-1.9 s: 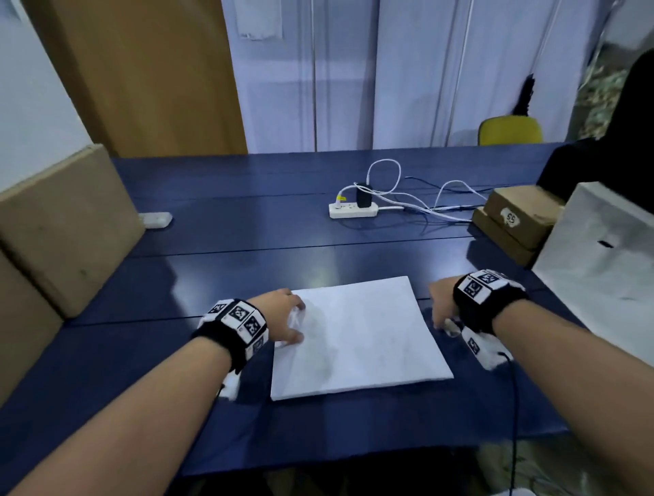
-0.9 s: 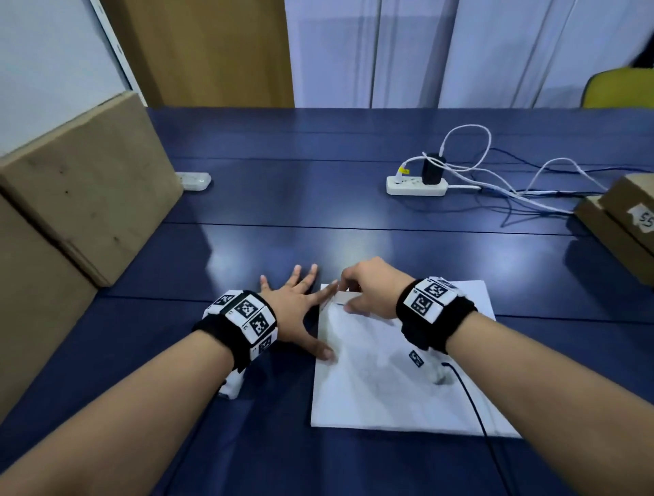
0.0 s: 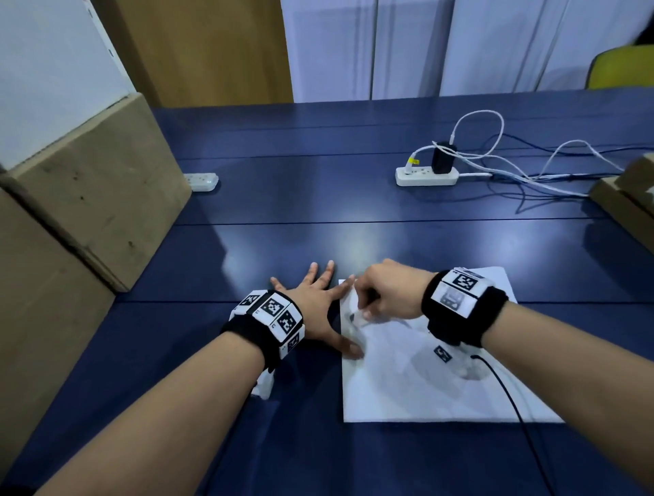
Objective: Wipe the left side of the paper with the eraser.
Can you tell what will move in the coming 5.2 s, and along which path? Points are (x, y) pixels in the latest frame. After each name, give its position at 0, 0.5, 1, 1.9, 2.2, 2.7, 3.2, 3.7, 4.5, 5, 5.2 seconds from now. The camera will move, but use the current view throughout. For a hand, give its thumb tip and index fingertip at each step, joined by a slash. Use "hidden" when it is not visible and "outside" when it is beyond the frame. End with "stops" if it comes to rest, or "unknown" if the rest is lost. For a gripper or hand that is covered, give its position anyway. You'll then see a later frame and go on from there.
small white eraser: (359, 318) (359, 312) (359, 289) (365, 320) (362, 289) (367, 326) (363, 299) (362, 287) (366, 290) (379, 330) (371, 288)
right hand: (365, 312)/(366, 308) (360, 309)/(363, 303) (360, 287)/(361, 282) (370, 315)/(368, 310) (363, 292)/(365, 287) (371, 320)/(370, 314) (361, 299)/(366, 291) (362, 287)/(366, 283) (368, 292)/(370, 288) (382, 326)/(381, 321) (368, 290)/(375, 282)

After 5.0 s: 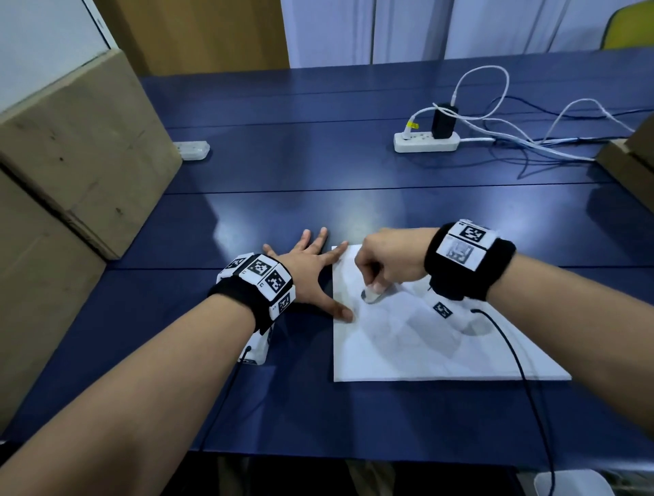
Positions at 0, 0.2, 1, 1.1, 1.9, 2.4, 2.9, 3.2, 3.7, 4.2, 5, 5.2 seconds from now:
small white eraser: (371, 294) (364, 252) (366, 249) (368, 264) (366, 263) (369, 290) (367, 251) (373, 280) (373, 245) (373, 259) (385, 280) (378, 248)
left hand: (349, 320)/(346, 242) (350, 320)/(347, 242) (353, 322)/(346, 253) (350, 321)/(341, 259) (350, 322)/(344, 257) (353, 319)/(342, 254) (350, 319)/(343, 244) (350, 319)/(342, 243) (351, 320)/(343, 244) (350, 319)/(342, 243) (353, 320)/(342, 254) (355, 320)/(343, 255)
right hand: (374, 290)/(373, 284) (361, 254)/(368, 246) (365, 247)/(370, 241) (372, 264)/(372, 259) (370, 262)/(369, 258) (371, 287)/(372, 280) (365, 254)/(370, 247) (370, 281)/(376, 271) (371, 247)/(378, 242) (375, 260)/(380, 255) (381, 279)/(387, 269) (375, 251)/(381, 246)

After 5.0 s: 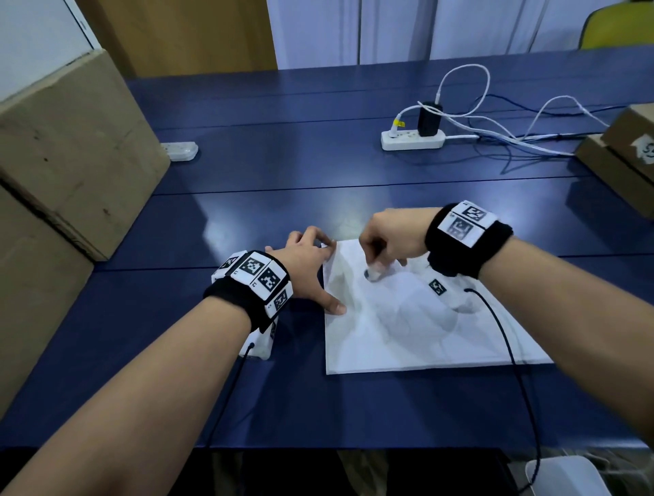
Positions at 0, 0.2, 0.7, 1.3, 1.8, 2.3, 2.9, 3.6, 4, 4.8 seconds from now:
small white eraser: (374, 273) (367, 243) (367, 258) (367, 243) (370, 249) (384, 281) (372, 243) (373, 258) (377, 262) (381, 268)
right hand: (370, 273)/(376, 263) (363, 246)/(370, 241) (368, 261)/(373, 253) (366, 248)/(374, 240) (369, 253)/(376, 246) (384, 283)/(388, 271) (368, 246)/(378, 238) (372, 261)/(380, 251) (375, 266)/(382, 255) (380, 268)/(386, 259)

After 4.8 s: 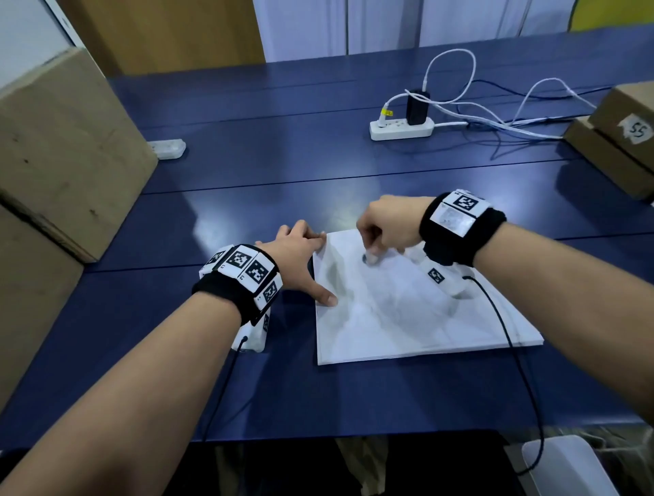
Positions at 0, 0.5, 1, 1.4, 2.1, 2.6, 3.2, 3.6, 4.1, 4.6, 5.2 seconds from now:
small white eraser: (371, 258) (372, 229) (383, 268) (385, 265) (386, 269) (374, 245) (382, 258) (387, 267) (378, 245) (385, 269) (347, 295)
left hand: (337, 305)/(322, 239) (336, 303)/(322, 236) (336, 304)/(322, 236) (336, 303)/(321, 236) (336, 304)/(321, 236) (336, 304)/(322, 237) (336, 304)/(322, 236) (337, 303)/(322, 235) (337, 303)/(323, 234) (337, 311)/(323, 234) (327, 349)/(327, 249)
right hand: (370, 258)/(375, 249) (373, 228)/(376, 224) (386, 263)/(387, 258) (387, 260)/(389, 257) (388, 268)/(388, 260) (377, 246)/(381, 239) (386, 253)/(386, 250) (389, 264)/(390, 258) (376, 246)/(382, 239) (383, 269)/(388, 263) (346, 296)/(352, 290)

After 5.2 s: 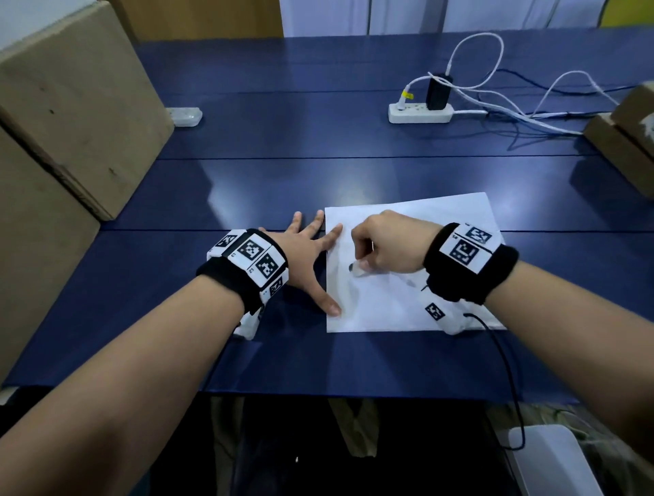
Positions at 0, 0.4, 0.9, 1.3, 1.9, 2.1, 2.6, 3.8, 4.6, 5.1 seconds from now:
small white eraser: (359, 268) (355, 290) (355, 289) (355, 277) (359, 309) (351, 263) (356, 291) (363, 308) (368, 306) (366, 262)
right hand: (357, 269)/(363, 263) (355, 285)/(359, 282) (353, 283)/(355, 278) (352, 277)/(356, 271) (358, 306)/(357, 299) (348, 265)/(350, 260) (357, 288)/(356, 284) (358, 308)/(359, 300) (363, 307)/(362, 299) (361, 264)/(363, 258)

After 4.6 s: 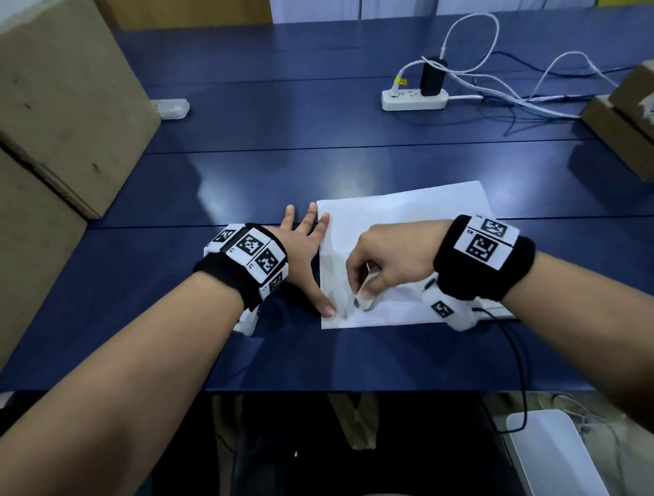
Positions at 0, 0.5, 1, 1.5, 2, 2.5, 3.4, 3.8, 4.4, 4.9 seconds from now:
small white eraser: (364, 300) (361, 255) (365, 287) (363, 281) (362, 248) (365, 271) (375, 296) (377, 299) (369, 250) (369, 254)
left hand: (330, 319)/(324, 216) (330, 319)/(325, 217) (330, 318)/(324, 216) (330, 319)/(324, 215) (329, 319)/(328, 215) (345, 306)/(338, 219) stops
right hand: (358, 300)/(357, 292) (356, 256)/(358, 251) (359, 287)/(360, 280) (358, 279)/(357, 273) (357, 249)/(360, 244) (363, 272)/(362, 265) (369, 298)/(367, 290) (372, 299)/(372, 289) (363, 252)/(366, 245) (364, 256)/(368, 250)

